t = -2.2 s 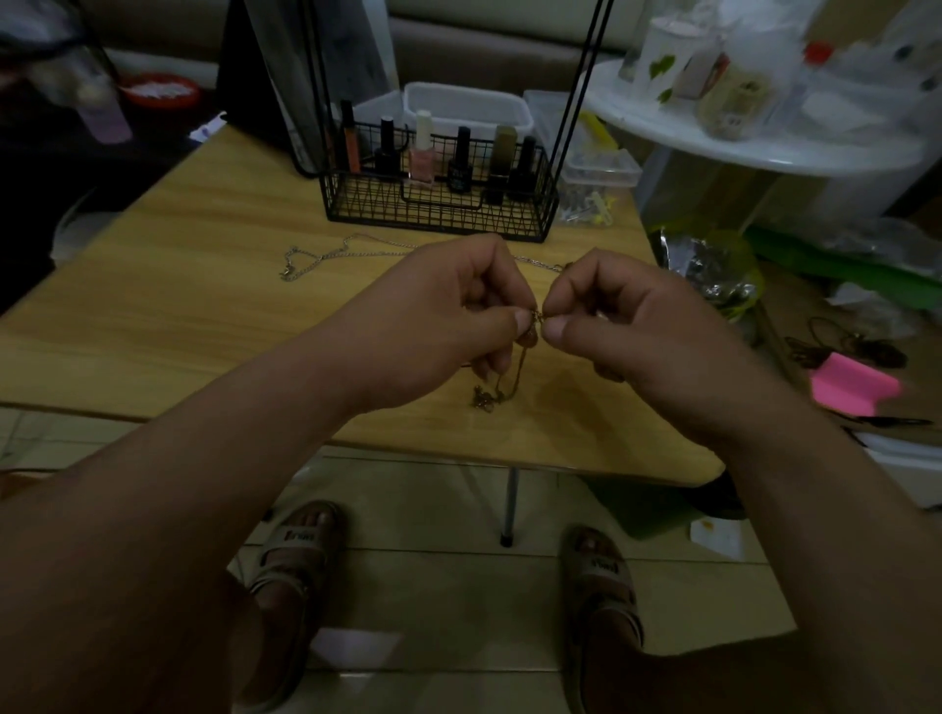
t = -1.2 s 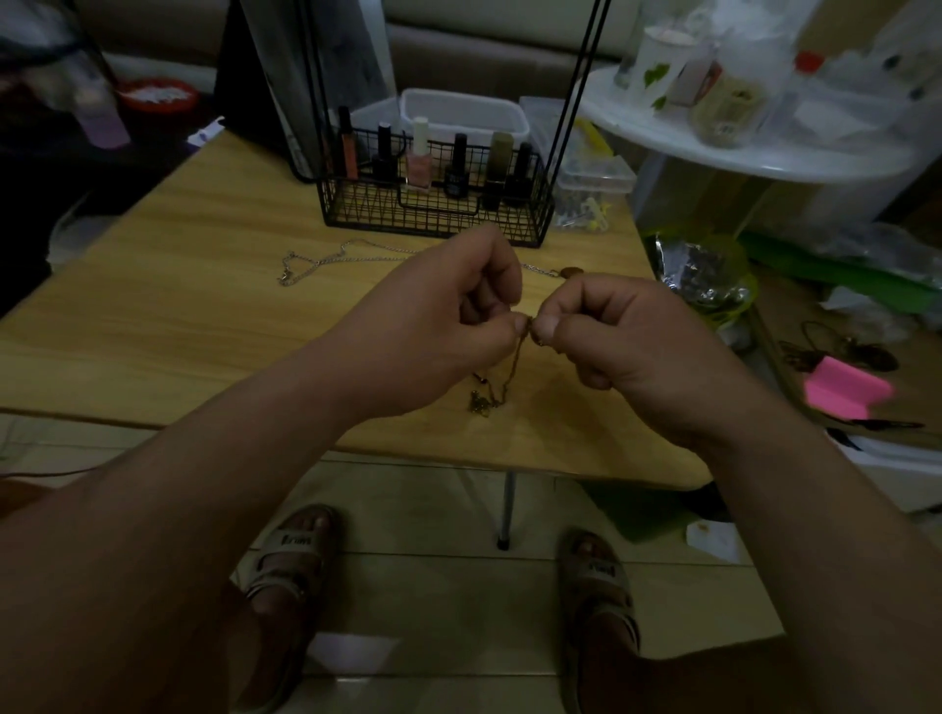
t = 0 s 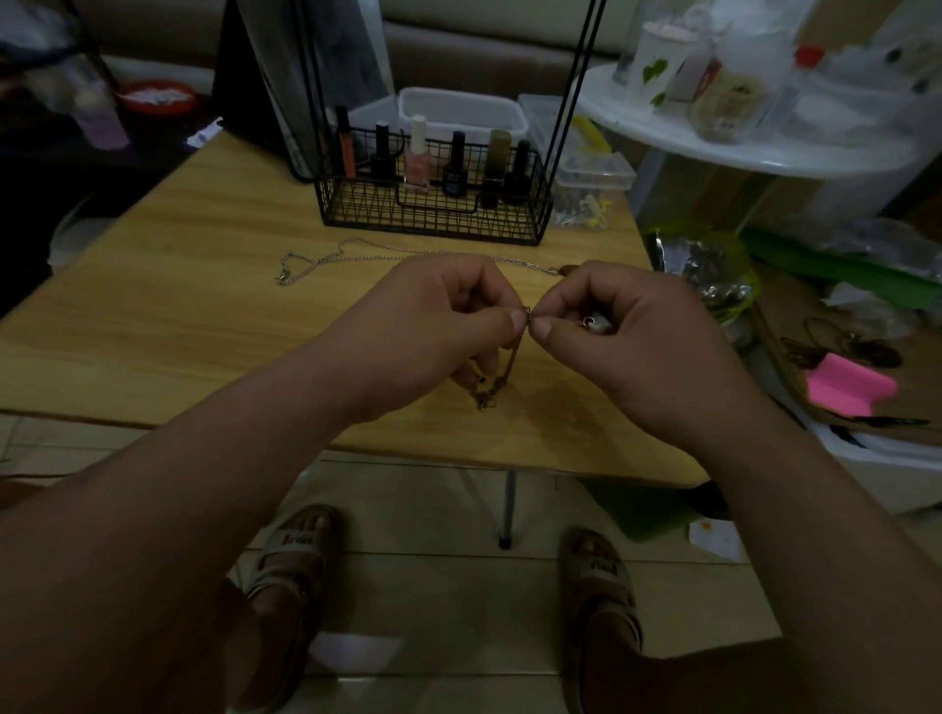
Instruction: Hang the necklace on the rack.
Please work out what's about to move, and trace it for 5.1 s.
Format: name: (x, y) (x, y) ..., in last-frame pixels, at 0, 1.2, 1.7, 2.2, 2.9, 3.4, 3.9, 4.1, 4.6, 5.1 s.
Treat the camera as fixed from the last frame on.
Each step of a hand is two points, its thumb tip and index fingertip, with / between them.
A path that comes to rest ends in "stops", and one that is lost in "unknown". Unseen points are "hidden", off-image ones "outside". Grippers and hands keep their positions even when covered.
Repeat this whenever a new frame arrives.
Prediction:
gold chain necklace with white starfish pendant: (523, 333) (529, 348) (507, 370) (513, 411) (567, 372) (557, 343) (562, 339) (562, 352) (550, 362) (552, 351)
left hand: (516, 322)/(512, 330) (524, 326)/(525, 330) (495, 352)/(488, 343) (492, 327)/(496, 325) (554, 352)/(587, 360) (544, 319)/(560, 352) (545, 339)/(539, 330) (546, 338)/(545, 336) (540, 351)/(536, 353) (541, 323)/(543, 334)
right hand: (537, 325)/(540, 323) (538, 341)/(537, 338) (510, 356)/(518, 351) (513, 336)/(511, 326) (580, 302)/(567, 304) (577, 331)/(574, 320) (574, 322)/(570, 328) (571, 322)/(566, 328) (563, 342)/(567, 344) (564, 324)/(564, 324)

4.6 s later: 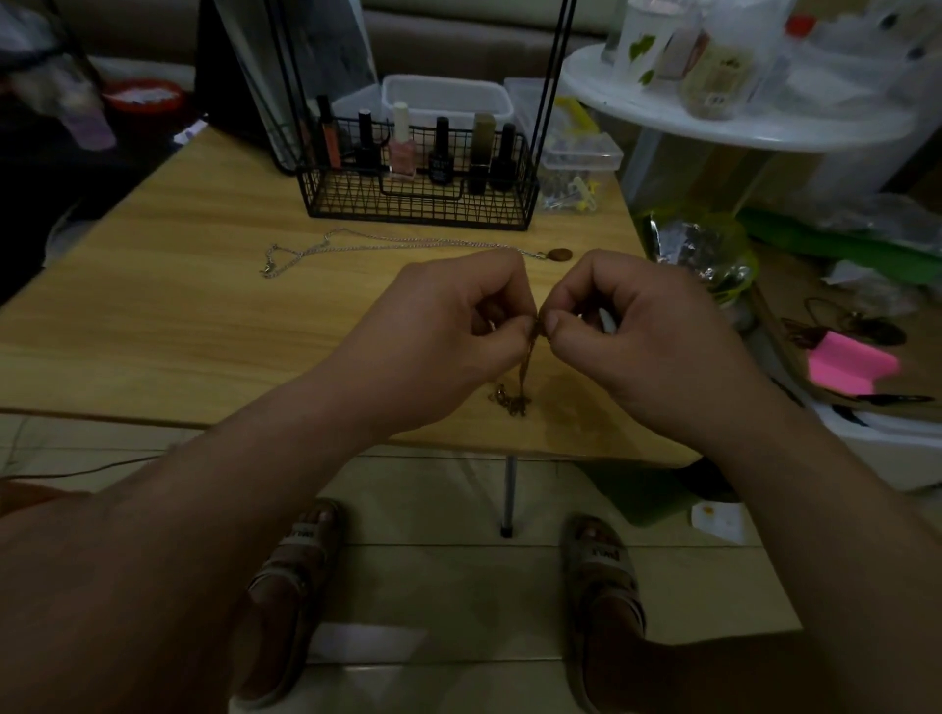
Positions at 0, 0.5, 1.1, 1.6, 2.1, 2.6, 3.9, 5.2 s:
gold chain necklace with white starfish pendant: (531, 343) (533, 331) (515, 338) (518, 328) (530, 328) (529, 351) (526, 327) (523, 321)
left hand: (521, 332)/(517, 334) (521, 304)/(524, 315) (507, 307)/(505, 311) (510, 295)/(511, 304) (519, 310)/(521, 315) (524, 346)/(521, 341) (517, 319)/(512, 316) (505, 297)/(513, 310)
right hand: (544, 322)/(548, 324) (544, 303)/(544, 304) (534, 320)/(528, 324) (533, 316)/(542, 314) (541, 315)/(548, 321) (543, 348)/(543, 350) (549, 314)/(547, 336) (550, 310)/(547, 330)

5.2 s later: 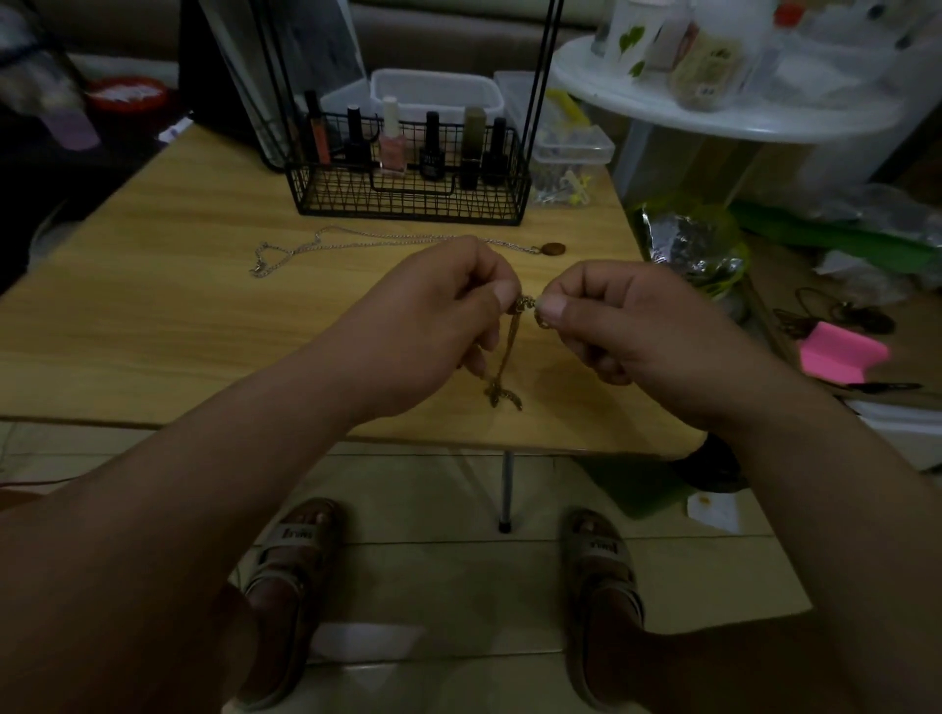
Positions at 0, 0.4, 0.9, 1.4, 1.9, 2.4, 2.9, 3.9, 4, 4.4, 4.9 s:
gold chain necklace with white starfish pendant: (518, 317) (521, 316) (519, 319) (513, 319) (525, 328) (529, 320) (547, 308) (550, 326) (556, 328) (551, 301) (522, 294)
left hand: (500, 292)/(508, 306) (503, 304)/(507, 299) (502, 312)/(511, 324) (500, 296)/(498, 293) (508, 301)/(508, 304) (514, 334)/(505, 326) (507, 310)/(501, 308) (494, 337)/(532, 310) (503, 344)/(543, 328) (493, 287)/(496, 298) (447, 254)/(474, 274)
right hand: (545, 304)/(543, 324) (543, 295)/(541, 313) (541, 293)/(535, 309) (536, 309)/(532, 310) (541, 313)/(535, 325) (571, 278)/(559, 298) (600, 255)/(601, 267) (604, 265)/(609, 275) (609, 263)/(614, 273) (613, 266)/(618, 276) (577, 299)/(571, 277)

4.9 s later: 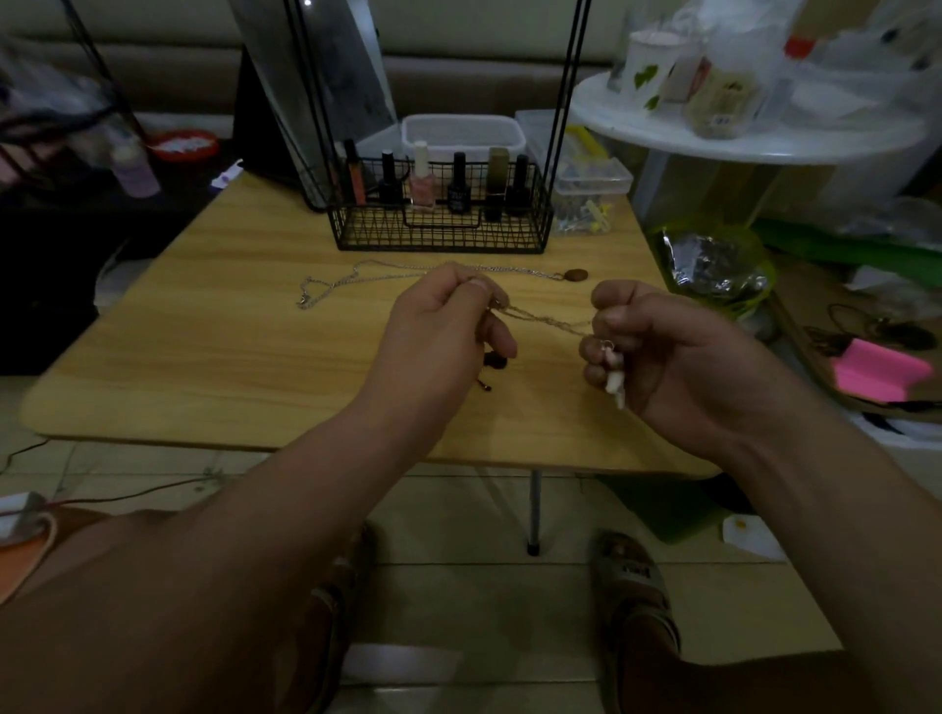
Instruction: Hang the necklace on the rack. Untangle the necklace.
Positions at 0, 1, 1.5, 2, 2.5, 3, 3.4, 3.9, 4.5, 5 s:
gold chain necklace with white starfish pendant: (548, 321) (561, 320) (559, 314) (492, 278) (453, 290) (427, 294) (439, 297) stops
black cord necklace with metal pendant: (493, 364) (493, 364) (493, 364) (493, 364) (493, 364) (493, 364) (493, 364) (439, 340) (426, 327) (436, 336)
left hand: (478, 286)/(503, 304) (486, 308)/(507, 321) (464, 271)/(453, 299) (393, 234)/(371, 258) (313, 263)/(323, 270) (301, 288)/(288, 298) (258, 239)/(262, 235) (469, 345)/(445, 332) (423, 318)/(422, 323) (468, 369)/(466, 344)
right hand: (600, 326)/(594, 305) (735, 235)/(628, 282) (751, 230)/(655, 287) (561, 301)/(564, 336) (570, 288)/(570, 289) (551, 273)/(555, 287) (582, 250)/(572, 258) (478, 360)/(485, 345) (493, 340)/(491, 336) (494, 287)/(483, 282)

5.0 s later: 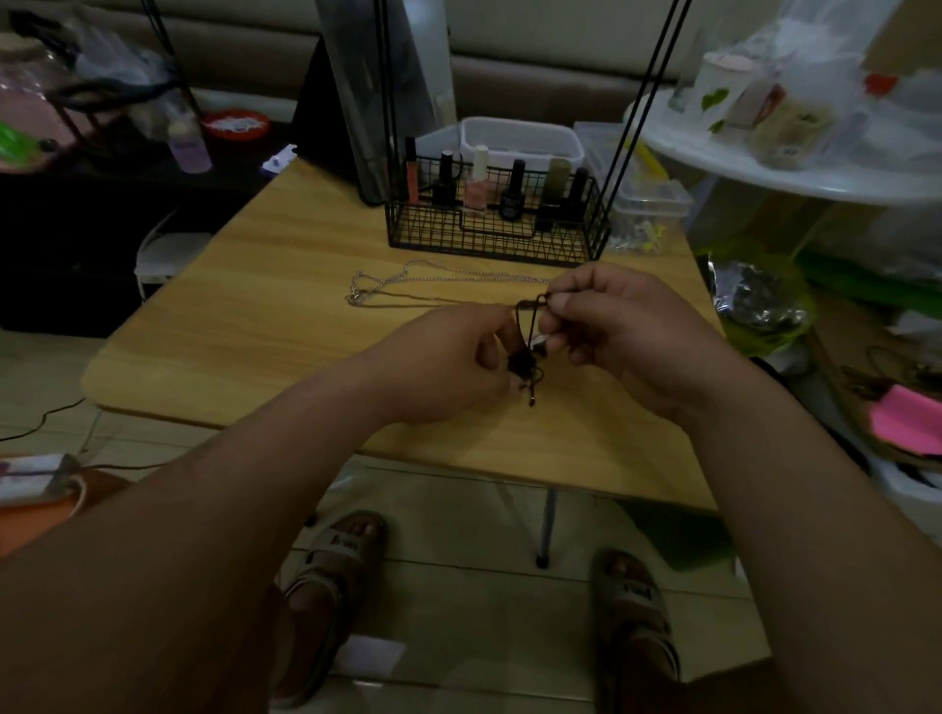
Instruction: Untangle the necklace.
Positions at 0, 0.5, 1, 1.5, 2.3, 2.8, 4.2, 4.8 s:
black cord necklace with metal pendant: (525, 358) (547, 351) (502, 310) (528, 368) (555, 320) (563, 337) (534, 347) (532, 336)
left hand: (519, 383)/(519, 358) (551, 373)/(538, 356) (497, 276)/(489, 290) (530, 381)/(520, 340) (519, 312)/(531, 292) (544, 343)/(547, 341) (522, 340)/(519, 348) (514, 312)/(500, 323)
right hand: (556, 304)/(546, 298) (593, 267)/(591, 254) (597, 335)/(594, 360) (571, 360)/(563, 343) (590, 313)/(590, 312) (590, 303)/(589, 307) (572, 330)/(559, 312) (544, 358)/(557, 340)

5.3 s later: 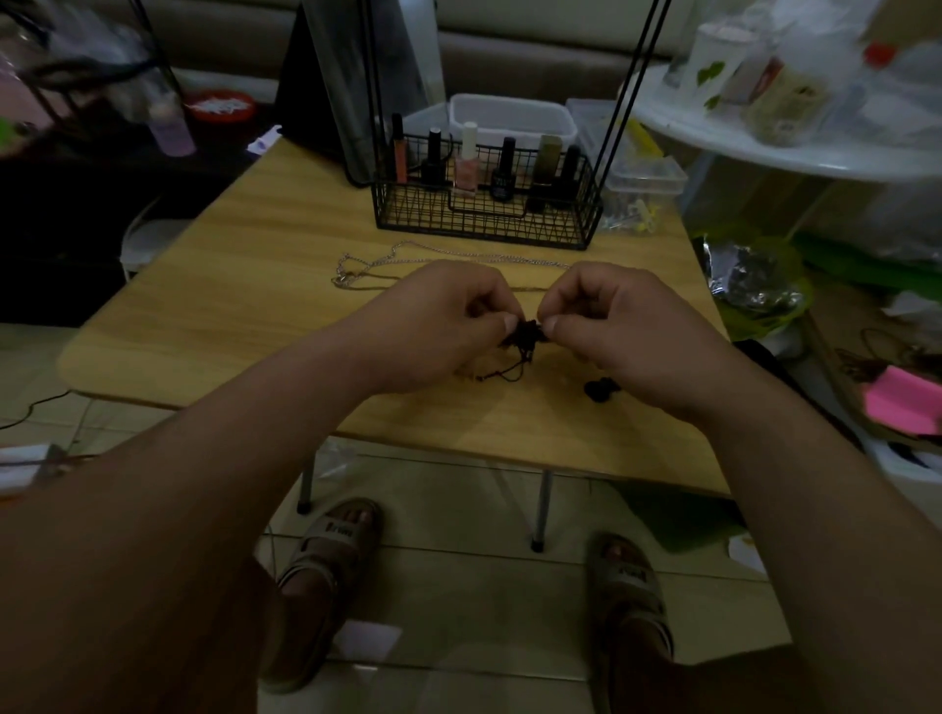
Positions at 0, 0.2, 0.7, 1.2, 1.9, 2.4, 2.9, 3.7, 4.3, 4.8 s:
black cord necklace with metal pendant: (525, 337) (517, 341) (522, 313) (525, 313) (554, 315) (539, 296) (519, 287) (491, 322) (524, 279) (542, 327)
left hand: (511, 319)/(518, 326) (513, 314)/(513, 322) (492, 311)/(516, 295) (499, 276)/(505, 292) (533, 319)/(532, 324) (518, 293)/(517, 291) (503, 271)/(493, 274) (467, 217)/(473, 234) (500, 257)/(497, 289) (546, 335)/(548, 323)
right hand: (541, 324)/(537, 318) (526, 335)/(527, 321) (548, 293)/(557, 295) (548, 317)/(537, 314) (557, 283)/(565, 282) (565, 283)/(581, 287) (539, 323)/(532, 258) (513, 328)/(501, 318) (564, 272)/(543, 286) (577, 287)/(557, 275)

